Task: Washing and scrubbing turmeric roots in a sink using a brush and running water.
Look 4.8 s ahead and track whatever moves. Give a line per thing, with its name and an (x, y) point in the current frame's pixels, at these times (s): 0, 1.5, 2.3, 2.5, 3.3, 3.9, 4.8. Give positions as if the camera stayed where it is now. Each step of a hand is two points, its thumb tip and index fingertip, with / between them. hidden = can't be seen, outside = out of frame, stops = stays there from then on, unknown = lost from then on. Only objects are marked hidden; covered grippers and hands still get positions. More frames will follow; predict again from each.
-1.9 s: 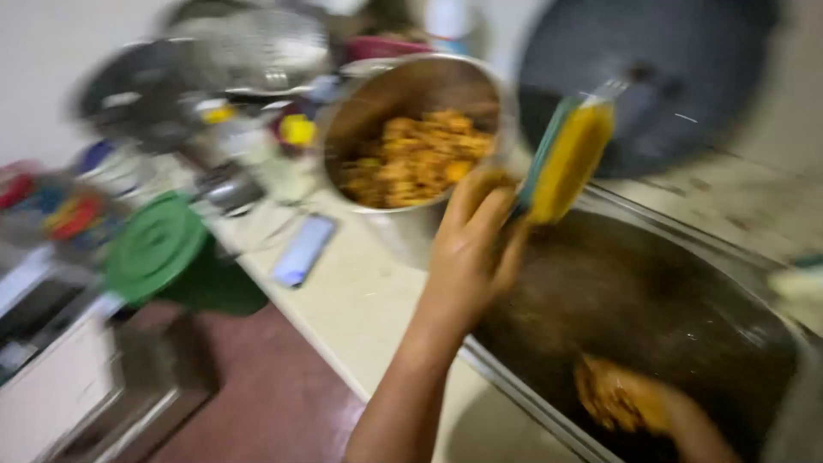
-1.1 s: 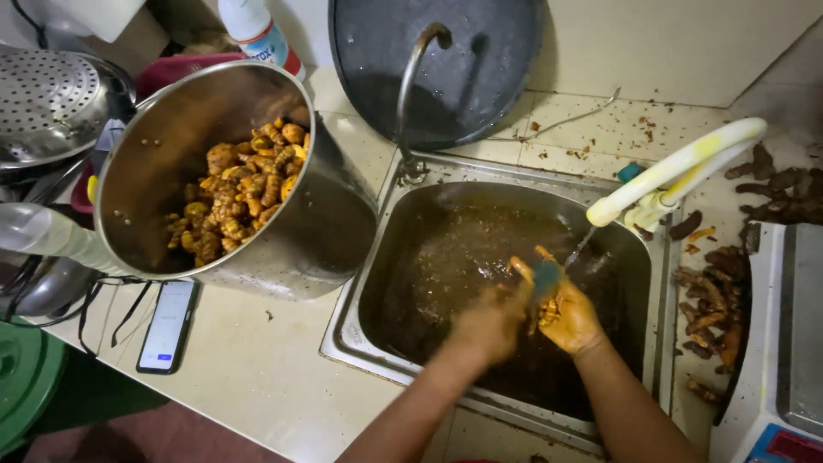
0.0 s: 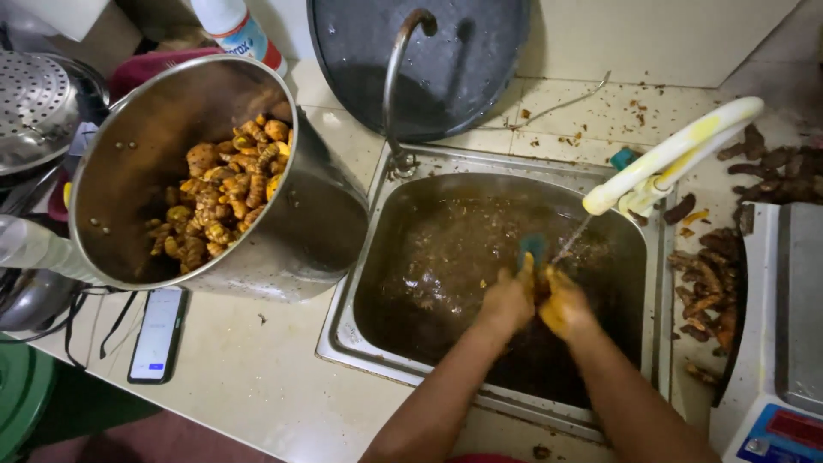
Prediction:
teal scrub brush with yellow bristles: (532, 252) (500, 265) (526, 261) (508, 259) (494, 252) (518, 266) (503, 265)
left hand: (528, 297)/(526, 257) (491, 270)/(482, 258) (522, 268)/(506, 259) (506, 266)/(490, 257) (494, 262)/(478, 254) (510, 275)/(494, 260) (496, 272)/(481, 262)

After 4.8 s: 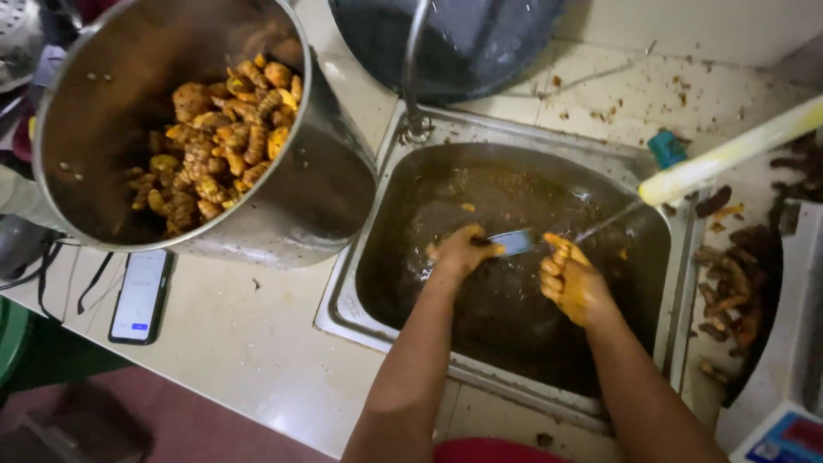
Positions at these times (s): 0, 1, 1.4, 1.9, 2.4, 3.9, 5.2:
teal scrub brush with yellow bristles: (511, 242) (505, 247) (540, 252) (532, 248) (519, 265) (406, 216) (448, 245)
knobbly turmeric root cluster: (553, 266) (553, 272) (546, 283) (543, 280) (549, 264) (234, 79) (234, 79)
left hand: (503, 249)/(487, 237) (494, 253)/(478, 244) (522, 253)/(513, 247) (520, 251)/(504, 243) (505, 268)/(494, 258) (424, 245)/(407, 240) (440, 273)/(424, 254)
right hand: (556, 254)/(548, 238) (567, 248)/(550, 262) (546, 268)/(543, 265) (553, 255)/(548, 251) (552, 248)/(546, 261) (440, 132)/(433, 126) (517, 272)/(501, 271)

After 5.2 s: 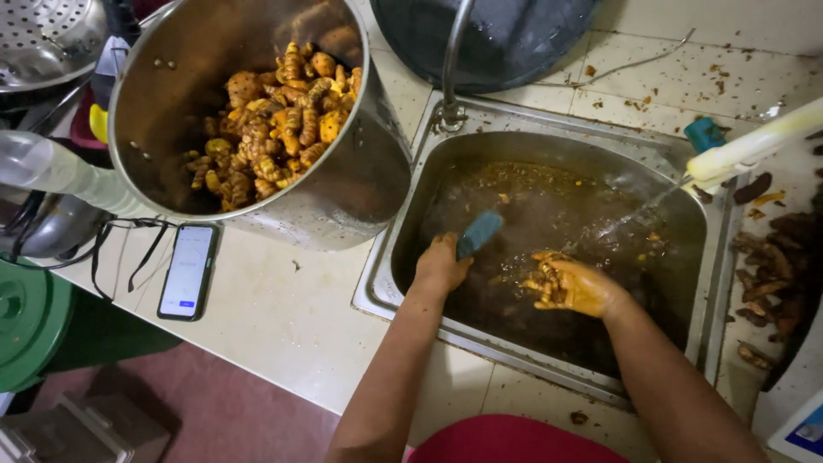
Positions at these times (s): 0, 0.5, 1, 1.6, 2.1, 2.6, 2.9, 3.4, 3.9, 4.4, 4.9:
teal scrub brush with yellow bristles: (480, 233) (569, 228) (560, 209) (566, 243) (557, 225) (532, 206) (573, 243) (560, 219) (571, 226) (519, 202) (565, 226)
ridged turmeric root: (547, 279) (570, 257) (561, 254) (572, 264) (569, 253) (576, 254) (575, 265) (563, 256) (576, 261) (579, 240) (592, 240)
left hand: (472, 259)/(455, 241) (559, 263)/(555, 232) (559, 244)/(550, 208) (548, 283)/(556, 245) (546, 265)/(548, 230) (527, 261)/(524, 215) (553, 292)/(561, 248) (549, 268)/(551, 233) (570, 271)/(561, 230) (515, 249)/(509, 208) (545, 257)/(562, 236)
right hand: (550, 259)/(533, 259) (573, 232)/(560, 234) (576, 239)/(568, 225) (610, 233)/(562, 228) (621, 230)/(567, 227) (589, 234)/(575, 220) (585, 233)/(575, 228) (577, 241)/(561, 232) (585, 231)/(561, 229) (593, 228)/(578, 214) (615, 226)/(602, 234)

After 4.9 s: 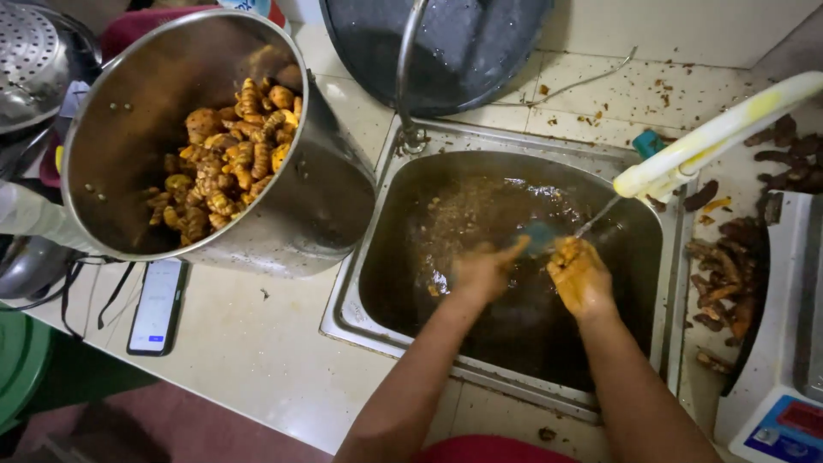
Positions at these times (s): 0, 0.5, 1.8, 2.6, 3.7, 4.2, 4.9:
teal scrub brush with yellow bristles: (536, 239) (520, 226) (435, 231) (445, 237) (486, 252) (546, 231) (571, 247)
ridged turmeric root: (566, 251) (575, 240) (261, 161) stops
knobbly turmeric root cluster: hidden hidden hidden (546, 307) (550, 264) (564, 259) (550, 245)
left hand: (519, 272)/(534, 250) (503, 256)/(509, 229) (430, 266)/(423, 233) (434, 268)/(431, 240) (475, 281)/(475, 256) (534, 278)/(541, 244) (557, 278)/(559, 254)
right hand: (586, 237)/(574, 245) (614, 231)/(578, 230) (490, 268)/(489, 254) (557, 258)/(522, 285) (558, 239)/(545, 227) (594, 223)/(555, 211) (603, 236)/(561, 221)

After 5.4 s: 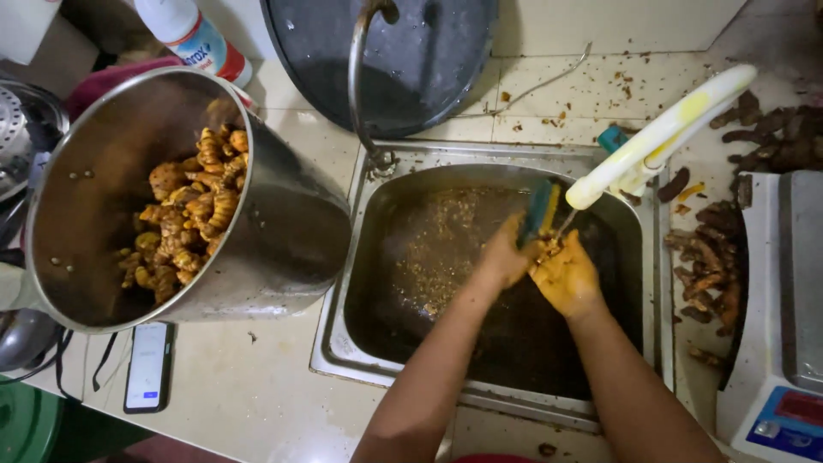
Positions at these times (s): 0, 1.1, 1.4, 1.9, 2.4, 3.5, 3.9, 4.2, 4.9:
teal scrub brush with yellow bristles: (541, 210) (542, 195) (548, 194) (545, 195) (552, 233) (534, 230) (526, 246) (539, 243) (526, 251)
knobbly turmeric root cluster: (549, 246) (546, 238) (551, 239) (545, 242) (549, 260) stops
left hand: (542, 249)/(526, 217) (541, 232)/(528, 205) (549, 232)/(536, 208) (548, 238)/(531, 210) (506, 273)/(528, 230) (527, 258)/(507, 252) (516, 274)/(499, 270) (529, 272)/(512, 266) (518, 279)/(500, 273)
right hand: (574, 221)/(547, 228) (557, 229)/(543, 228) (565, 223)/(552, 224) (561, 229)/(554, 232) (554, 238)/(552, 242) (542, 248)/(542, 245) (543, 247)/(543, 242) (551, 243)/(551, 236) (550, 241)/(548, 237)

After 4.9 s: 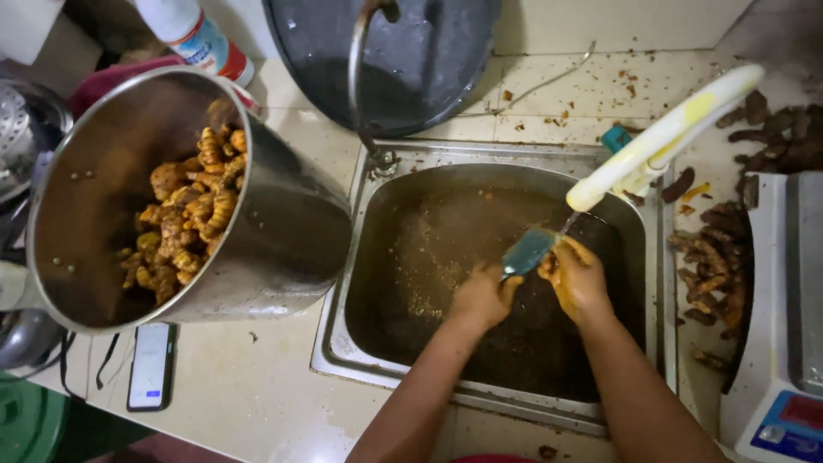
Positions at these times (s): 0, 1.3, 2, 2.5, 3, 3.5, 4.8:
teal scrub brush with yellow bristles: (527, 252) (514, 257) (520, 210) (537, 200) (533, 199) (536, 204) (100, 184)
knobbly turmeric root cluster: (550, 264) (552, 251) (541, 258) (550, 242) (548, 243) (544, 248) (539, 253)
left hand: (519, 281)/(501, 274) (505, 282)/(489, 283) (518, 241)/(512, 238) (547, 238)/(541, 236) (549, 235)/(540, 234) (546, 243)/(538, 243) (131, 235)/(87, 253)

